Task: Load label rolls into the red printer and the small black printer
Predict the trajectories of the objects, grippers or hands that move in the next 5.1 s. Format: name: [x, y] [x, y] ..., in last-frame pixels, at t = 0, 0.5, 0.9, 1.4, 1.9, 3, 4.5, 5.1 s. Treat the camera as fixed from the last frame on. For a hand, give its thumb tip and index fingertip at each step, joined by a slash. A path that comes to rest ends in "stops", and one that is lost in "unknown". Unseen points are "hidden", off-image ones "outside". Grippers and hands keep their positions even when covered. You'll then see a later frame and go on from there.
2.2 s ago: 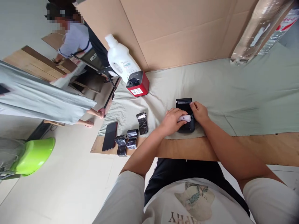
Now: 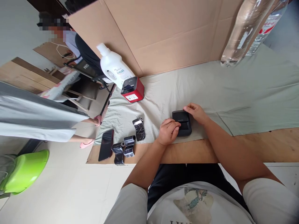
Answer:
small black printer: [182, 123] [180, 123] [181, 126] [176, 121] [228, 73] [232, 72] stops
red printer with black lid: [133, 90] [133, 90] [133, 90] [133, 90] [133, 90] [133, 88] [181, 112] [180, 112]
left hand: [178, 128]/[181, 127] [178, 121]/[172, 113] [180, 125]/[173, 113] [169, 118]/[166, 110] [177, 121]/[177, 119] [139, 90]/[120, 85] unknown
right hand: [183, 106]/[185, 110] [179, 121]/[182, 112] [181, 126]/[178, 113] [174, 120]/[174, 116] [227, 69]/[229, 70] [191, 122]/[186, 115] [194, 111]/[192, 99] [183, 123]/[185, 120]

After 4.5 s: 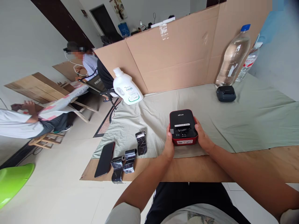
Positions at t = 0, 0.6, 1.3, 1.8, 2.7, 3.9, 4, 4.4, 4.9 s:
black marbled label roll: [141, 142] [141, 142] [141, 142] [141, 142] [150, 141] [182, 126] hidden hidden hidden
black marbled label roll: hidden hidden [182, 129] [170, 133] hidden [127, 140] stops
right hand: [195, 126]/[193, 116] [186, 138]/[187, 134] [193, 138]/[193, 122] [193, 139]/[192, 122] [191, 138]/[191, 124] [185, 139]/[187, 134] [184, 140]/[188, 130] [182, 141]/[189, 123] [198, 125]/[194, 122]

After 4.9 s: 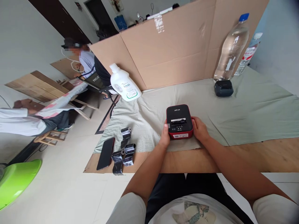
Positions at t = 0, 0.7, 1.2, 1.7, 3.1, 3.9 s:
small black printer: [224, 88] [224, 88] [224, 88] [221, 86] [177, 119] [181, 125]
red printer with black lid: [179, 121] [141, 101] [136, 101] stops
right hand: [194, 119]/[191, 116] [182, 131]/[178, 126] [180, 133]/[177, 130] [212, 92]/[223, 83] [177, 121]/[184, 107] [186, 110]/[191, 119]

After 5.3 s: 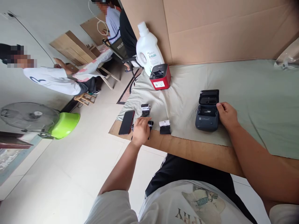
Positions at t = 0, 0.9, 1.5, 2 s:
black marbled label roll: [149, 125] [209, 117] stops
left hand: [149, 126]/[154, 121] [208, 112]/[212, 108] [198, 101]/[196, 98] [203, 104]/[206, 104]
right hand: [217, 102]/[216, 108] [218, 102]/[212, 108] [214, 104]/[212, 105] [217, 112]/[210, 100]

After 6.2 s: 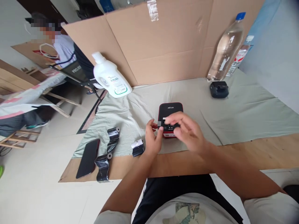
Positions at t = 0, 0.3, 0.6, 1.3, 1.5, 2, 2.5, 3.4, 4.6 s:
black marbled label roll: hidden hidden hidden [170, 122] [170, 122] [151, 124] [134, 125] [126, 134] [126, 134]
black marbled label roll: [113, 138] [113, 138] [113, 138] [113, 138] [113, 138] [113, 138] [113, 138] [122, 136] hidden
right hand: [173, 143]/[164, 124] [171, 133]/[172, 126] [170, 132]/[172, 127] [172, 135]/[174, 122] [182, 129]/[183, 114] [185, 120]/[183, 114] stops

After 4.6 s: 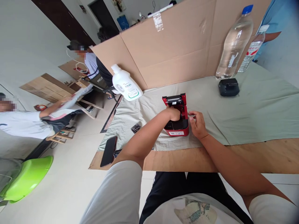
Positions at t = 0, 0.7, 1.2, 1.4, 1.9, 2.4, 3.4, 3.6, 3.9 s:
red printer with black lid: [177, 118] [176, 120] [176, 118] [176, 118] [175, 120] [168, 122] [138, 102] [133, 99] [133, 99]
left hand: [177, 120]/[178, 119] [162, 107]/[165, 101] [166, 125]/[168, 119] [167, 126]/[167, 119] [169, 127]/[167, 119] unknown
right hand: [190, 117]/[189, 113] [192, 116]/[190, 112] [177, 129]/[181, 117] [178, 128]/[181, 118] [187, 118]/[183, 117] [181, 124]/[175, 117] [177, 131]/[172, 129] [177, 131]/[173, 130] [177, 131]/[175, 132]

